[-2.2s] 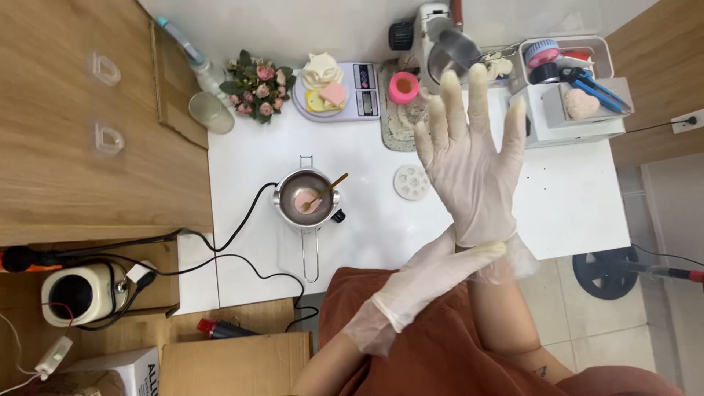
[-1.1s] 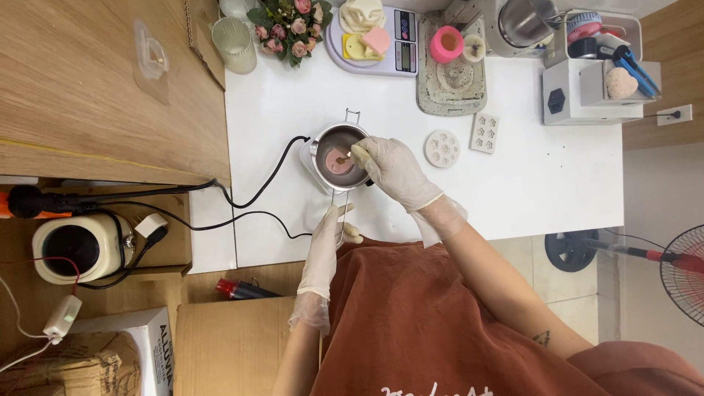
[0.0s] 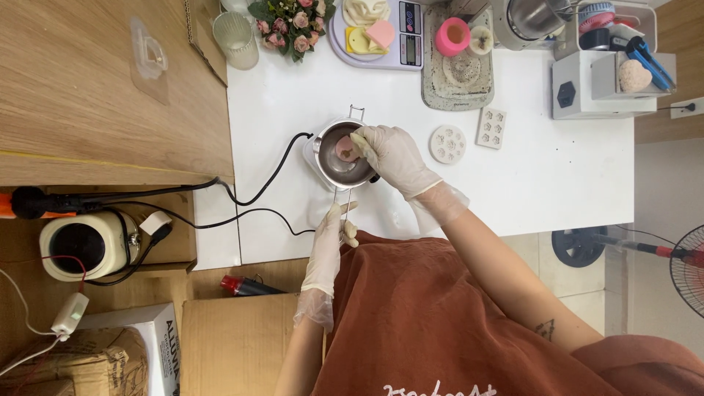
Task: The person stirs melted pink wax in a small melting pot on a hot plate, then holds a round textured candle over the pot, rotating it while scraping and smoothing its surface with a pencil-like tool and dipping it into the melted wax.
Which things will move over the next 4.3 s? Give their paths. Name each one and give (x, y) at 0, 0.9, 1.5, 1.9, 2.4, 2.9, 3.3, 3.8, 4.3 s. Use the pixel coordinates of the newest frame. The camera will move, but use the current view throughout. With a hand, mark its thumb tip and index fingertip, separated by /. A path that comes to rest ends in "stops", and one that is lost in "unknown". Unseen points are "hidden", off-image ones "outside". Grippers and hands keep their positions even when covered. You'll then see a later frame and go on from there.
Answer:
small gold spoon: (350, 150) (345, 152) (367, 131) (367, 138) (361, 150) (356, 146) (351, 142) (354, 144) (358, 143)
right hand: (353, 141)/(356, 150) (355, 142)/(356, 149) (376, 129)/(371, 132) (380, 123)/(375, 139) (366, 146)/(367, 152) (363, 145)/(362, 145) (364, 147)/(361, 147) (362, 145)/(362, 151) (369, 139)/(369, 148)

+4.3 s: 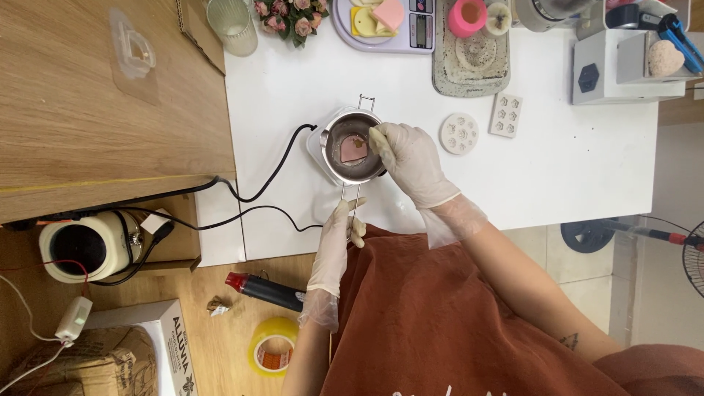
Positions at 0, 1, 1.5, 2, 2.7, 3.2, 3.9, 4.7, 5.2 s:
small gold spoon: (364, 141) (354, 141) (357, 138) (368, 159) (377, 198) (372, 197) (379, 176) (373, 182) (372, 178)
left hand: (340, 203)/(364, 203) (337, 203)/(361, 202) (337, 203)/(360, 203) (348, 218)/(368, 211) (366, 237)/(382, 226) (366, 236)/(389, 231) (369, 231)/(392, 235) (362, 229)/(387, 234) (362, 228)/(387, 233)
right hand: (375, 135)/(375, 144) (367, 146)/(367, 149) (359, 139)/(371, 152) (374, 146)/(377, 156) (376, 183)/(379, 184) (379, 184)/(378, 184) (379, 171)/(382, 172) (371, 176)/(375, 177) (375, 173)/(376, 174)

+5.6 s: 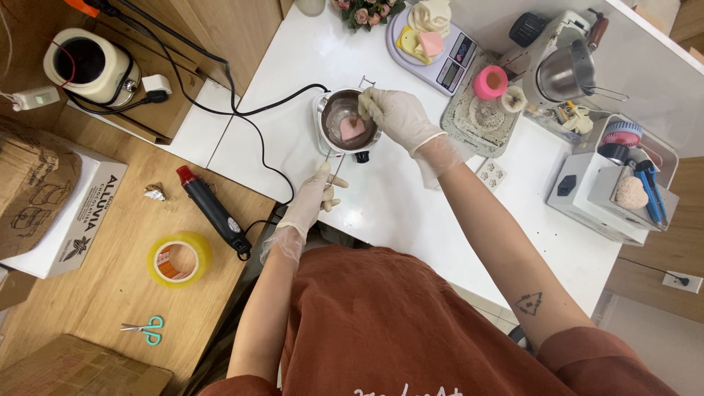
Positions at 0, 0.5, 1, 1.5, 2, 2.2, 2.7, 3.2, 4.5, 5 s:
small gold spoon: (357, 117) (358, 111) (353, 115) (353, 127) (354, 121) (351, 131) (349, 120) (353, 128) (356, 106) (354, 118)
right hand: (366, 103)/(363, 109) (364, 93)/(366, 107) (355, 103)/(362, 111) (349, 117)/(355, 121) (369, 104)/(367, 112) (355, 123)/(358, 128) (356, 97)/(362, 109) (353, 103)/(358, 108) (362, 90)/(364, 99) (360, 103)/(362, 107)

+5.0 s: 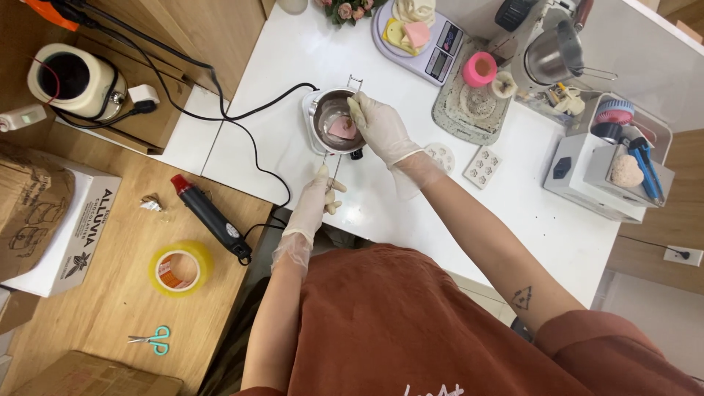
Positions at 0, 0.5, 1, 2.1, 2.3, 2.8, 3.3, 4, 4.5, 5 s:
small gold spoon: (350, 120) (348, 112) (342, 118) (346, 114) (346, 114) (354, 112) (368, 132) stops
left hand: (324, 167)/(344, 192) (324, 168)/(344, 193) (323, 168)/(343, 193) (324, 171)/(345, 195) (323, 170)/(345, 194) (326, 161)/(346, 185) (326, 151)/(345, 174) (327, 169)/(336, 177) (306, 244)/(306, 240) (310, 240)/(312, 235)
right hand: (355, 105)/(357, 108) (350, 102)/(354, 107) (344, 103)/(349, 116) (350, 99)/(353, 110) (362, 101)/(358, 112) (369, 108)/(361, 112) (384, 171)/(373, 160) (474, 185)/(458, 182) (379, 162)/(374, 151) (384, 159)/(376, 151)

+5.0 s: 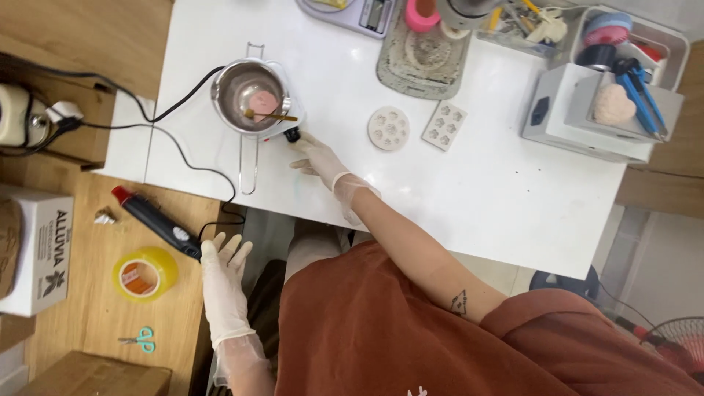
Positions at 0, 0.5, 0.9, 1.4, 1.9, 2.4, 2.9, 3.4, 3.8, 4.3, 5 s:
rectangular white flower mold: (443, 125) (443, 125) (438, 120) (419, 140) (417, 149) (424, 156) stops
left hand: (203, 244)/(223, 233) (170, 232)/(184, 216) (278, 193)/(286, 182) (324, 187)/(334, 180) (378, 159)/(360, 130) (372, 155)/(362, 126) stops
right hand: (294, 142)/(297, 131) (409, 156)/(397, 153) (465, 116)/(504, 88) (428, 158)/(442, 108) (409, 151)/(432, 109) (407, 151)/(431, 109) (406, 150)/(430, 107) (405, 148)/(428, 106) (407, 151)/(430, 109) stops

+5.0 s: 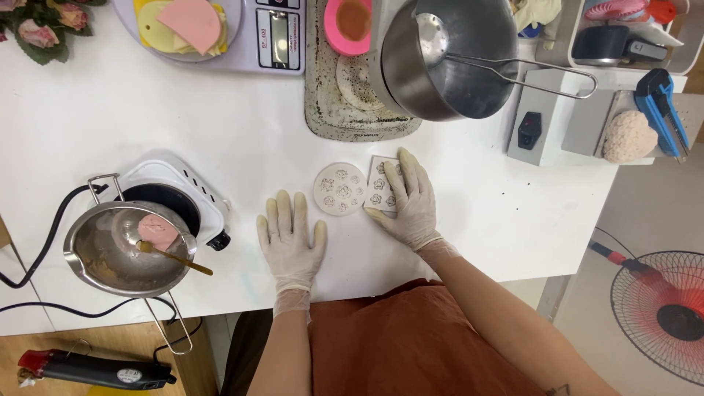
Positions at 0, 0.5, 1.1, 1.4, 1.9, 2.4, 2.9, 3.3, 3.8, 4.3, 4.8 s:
rectangular white flower mold: (386, 185) (388, 186) (390, 178) (391, 174) (373, 174) stops
left hand: (321, 224)/(299, 195) (320, 225)/(300, 197) (322, 223)/(303, 193) (321, 218)/(303, 189) (309, 216)/(282, 182) (315, 219)/(283, 183) (316, 217)/(284, 180) (316, 216)/(284, 180) (318, 216)/(285, 180) (319, 217)/(289, 181) (323, 217)/(292, 181)
right hand: (367, 210)/(385, 162) (368, 210)/(387, 164) (371, 206)/(393, 158) (377, 209)/(401, 160) (399, 120)/(425, 68) (378, 100)/(402, 41) (372, 80)/(395, 31) (365, 74)/(380, 21) (365, 82)/(388, 37) (398, 49)/outside (384, 40)/(399, 20)

